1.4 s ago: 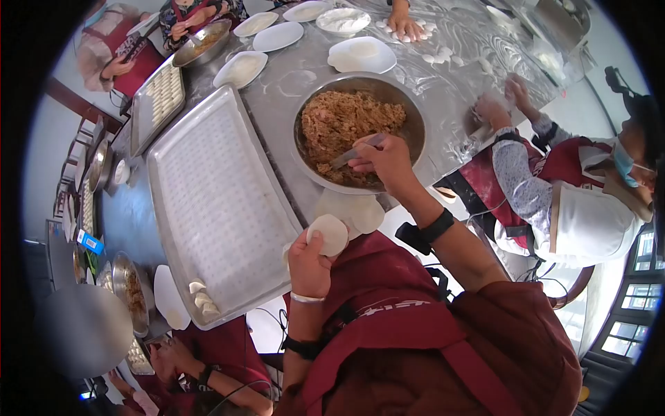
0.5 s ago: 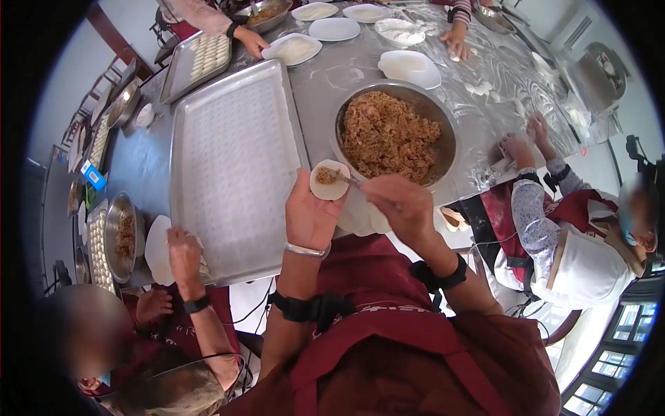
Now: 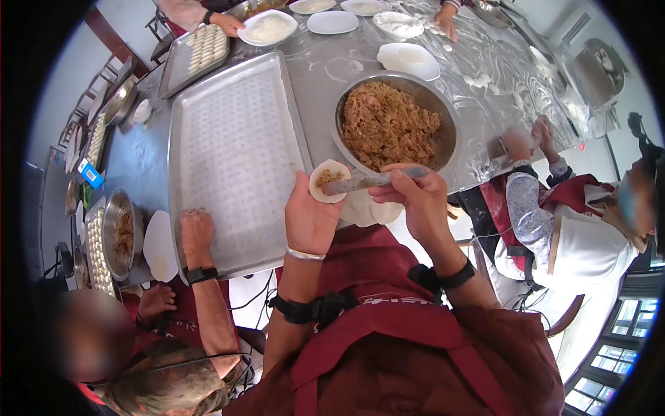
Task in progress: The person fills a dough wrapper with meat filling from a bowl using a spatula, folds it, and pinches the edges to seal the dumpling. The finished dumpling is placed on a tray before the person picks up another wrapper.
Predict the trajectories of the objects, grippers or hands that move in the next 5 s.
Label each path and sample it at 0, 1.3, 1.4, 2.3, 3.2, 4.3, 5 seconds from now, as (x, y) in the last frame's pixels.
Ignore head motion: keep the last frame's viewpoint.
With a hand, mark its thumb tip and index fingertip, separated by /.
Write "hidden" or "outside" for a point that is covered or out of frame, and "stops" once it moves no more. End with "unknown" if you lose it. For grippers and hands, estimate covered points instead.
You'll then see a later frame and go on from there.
metal spatula: (372, 180) (355, 189) (357, 191) (347, 257) hidden (424, 184) (424, 184)
round dough wrapper: (330, 181) (340, 186) (336, 187) (312, 225) (353, 261) (320, 256) (331, 256)
left hand: (295, 172)/(330, 163) (281, 186)/(336, 164) (275, 191)/(330, 166) (260, 229)/(311, 205) (308, 255)/(351, 237) (313, 267)/(311, 240) (325, 265)/(320, 242)
right hand: (396, 172)/(386, 169) (388, 184)/(381, 180) (387, 185)/(381, 181) (379, 284)/(374, 282) (379, 272)/(377, 243) (343, 255)/(343, 227) (342, 259)/(340, 248)

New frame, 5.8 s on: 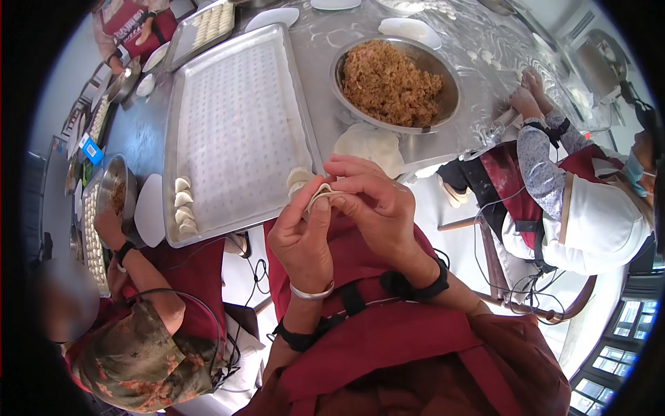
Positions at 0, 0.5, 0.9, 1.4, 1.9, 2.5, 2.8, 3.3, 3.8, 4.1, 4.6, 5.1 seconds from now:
round dough wrapper: (322, 197) (331, 200) (328, 207) (332, 198) (327, 213) (330, 238) (333, 234) (329, 226) (325, 220) (313, 223) (310, 210) (306, 210)
left hand: (319, 201)/(315, 178) (325, 203)/(324, 179) (329, 212)/(332, 183) (331, 209)/(323, 176) (335, 221)/(321, 187) (342, 243)/(329, 201) (335, 240)/(320, 199) (329, 226)/(314, 192) (324, 224)/(312, 191) (326, 223)/(319, 194) (288, 211)/(308, 183) (288, 210)/(301, 180)
right hand: (333, 198)/(335, 186) (337, 205)/(335, 184) (339, 210)/(337, 200) (344, 196)/(339, 185) (339, 216)/(338, 205) (337, 242)/(336, 234) (329, 241)/(320, 223) (320, 227)/(317, 218) (315, 229)/(310, 217) (315, 227)/(305, 210) (305, 217)/(294, 186) (310, 216)/(305, 180)

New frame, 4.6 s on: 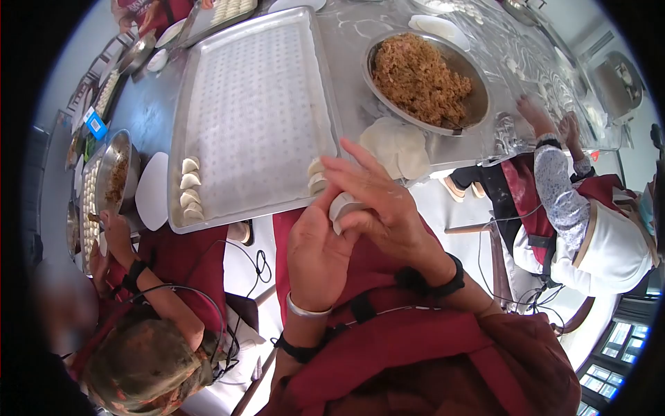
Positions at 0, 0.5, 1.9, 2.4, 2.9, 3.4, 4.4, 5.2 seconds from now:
round dough wrapper: (344, 210) (339, 209) (346, 237) (351, 243) (350, 224) (353, 223) (357, 202) (313, 147)
left hand: (320, 209)/(341, 179) (319, 208)/(333, 174) (314, 221)/(346, 200) (313, 216)/(353, 199) (316, 210)/(360, 197) (319, 210)/(358, 192) (323, 184)/(356, 172) (312, 147)/(314, 133)
right hand: (339, 217)/(330, 181) (344, 216)/(342, 176) (354, 234)/(351, 226) (355, 239)/(348, 233) (353, 219)/(350, 212) (348, 231)/(344, 219) (354, 209)/(356, 170) (432, 173)/(425, 163)

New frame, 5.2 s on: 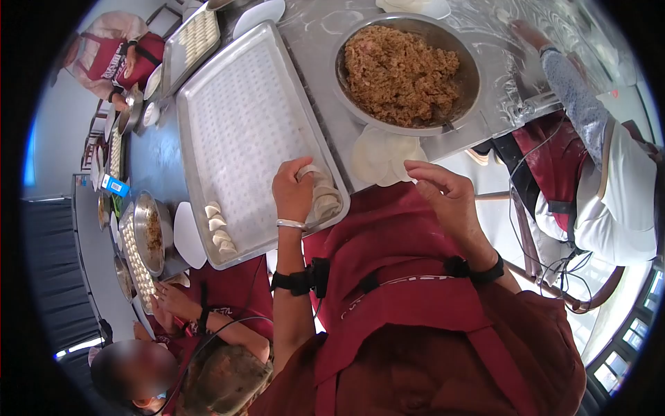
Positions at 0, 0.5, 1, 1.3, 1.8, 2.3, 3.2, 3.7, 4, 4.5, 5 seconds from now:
metal spatula: (445, 125) (445, 125) (445, 125) (445, 125) (445, 125) (445, 125) (445, 125) (443, 97) (443, 94) (420, 95) (410, 93)
round dough wrapper: hidden hidden hidden (382, 149) (382, 149) (385, 152) (392, 157) (375, 189) (375, 193) (380, 194) (360, 176)
left hand: (308, 175)/(307, 160) (315, 176)/(315, 165) (337, 171)/(334, 154) (386, 181)/(387, 170) (394, 174)/(392, 159) (403, 141)/(396, 125) (388, 153)/(382, 148) (359, 179)/(368, 175) (354, 183)/(370, 178) (361, 186)/(378, 176) (344, 168)/(355, 162)
right hand: (419, 184)/(411, 175) (427, 174)/(420, 163) (418, 165)/(419, 151) (424, 152)/(424, 144) (433, 128)/(427, 131) (444, 126)/(435, 129) (456, 122)/(463, 105) (453, 85)/(453, 82) (449, 83)/(448, 82) (430, 86)/(427, 87) (420, 79)/(417, 84)

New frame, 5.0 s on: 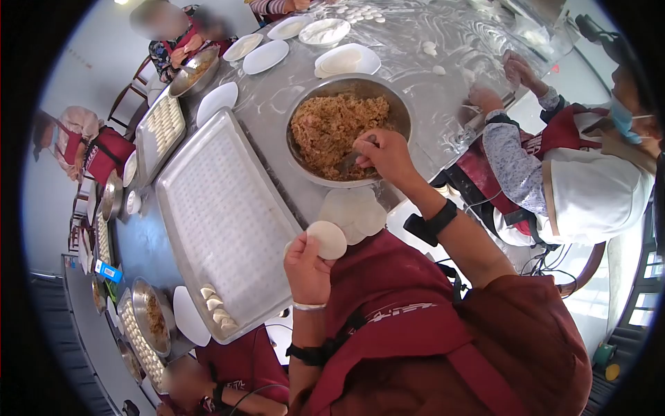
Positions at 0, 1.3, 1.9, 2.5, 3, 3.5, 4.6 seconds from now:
metal spatula: (355, 155) (340, 159) (355, 173) (393, 140) (368, 180) (395, 151) hidden
round dough wrapper: (326, 240) (311, 170) (319, 190) (321, 195) (329, 201) (327, 208) (327, 215)
left hand: (311, 237)/(319, 229) (280, 171)/(301, 154) (287, 188)/(313, 170) (292, 191)/(311, 176) (292, 196)/(323, 180) (295, 204)/(319, 189) (318, 221)/(324, 197)
right hand: (358, 143)/(357, 147) (363, 164)/(360, 157) (383, 168)/(373, 163) (420, 138)/(413, 135) (396, 157)/(387, 160) (412, 145)/(408, 142) (337, 209)/(337, 199)

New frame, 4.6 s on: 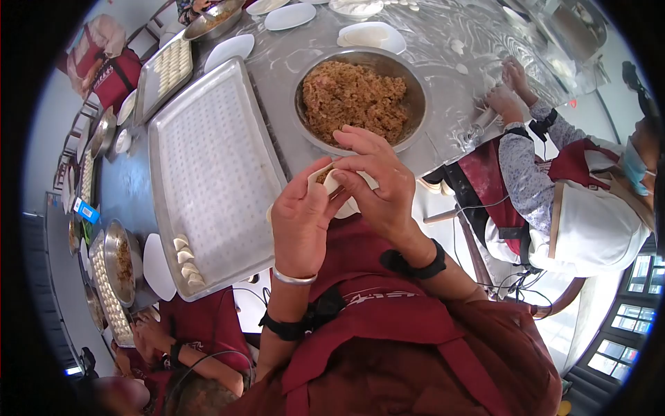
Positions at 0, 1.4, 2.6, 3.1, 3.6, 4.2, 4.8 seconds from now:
round dough wrapper: (326, 179) (327, 177) (331, 193) (321, 187) (321, 188) (314, 192) (322, 202)
left hand: (317, 182)/(328, 159) (324, 185)/(320, 158) (331, 197)/(324, 163) (320, 198)/(315, 166) (319, 198)/(317, 167) (316, 199)/(314, 168) (322, 205)/(314, 172)
right hand: (338, 175)/(342, 164) (340, 180)/(338, 160) (342, 186)/(338, 175) (332, 187)/(334, 178) (328, 194)/(324, 171) (323, 196)/(322, 182) (322, 214)/(315, 190)

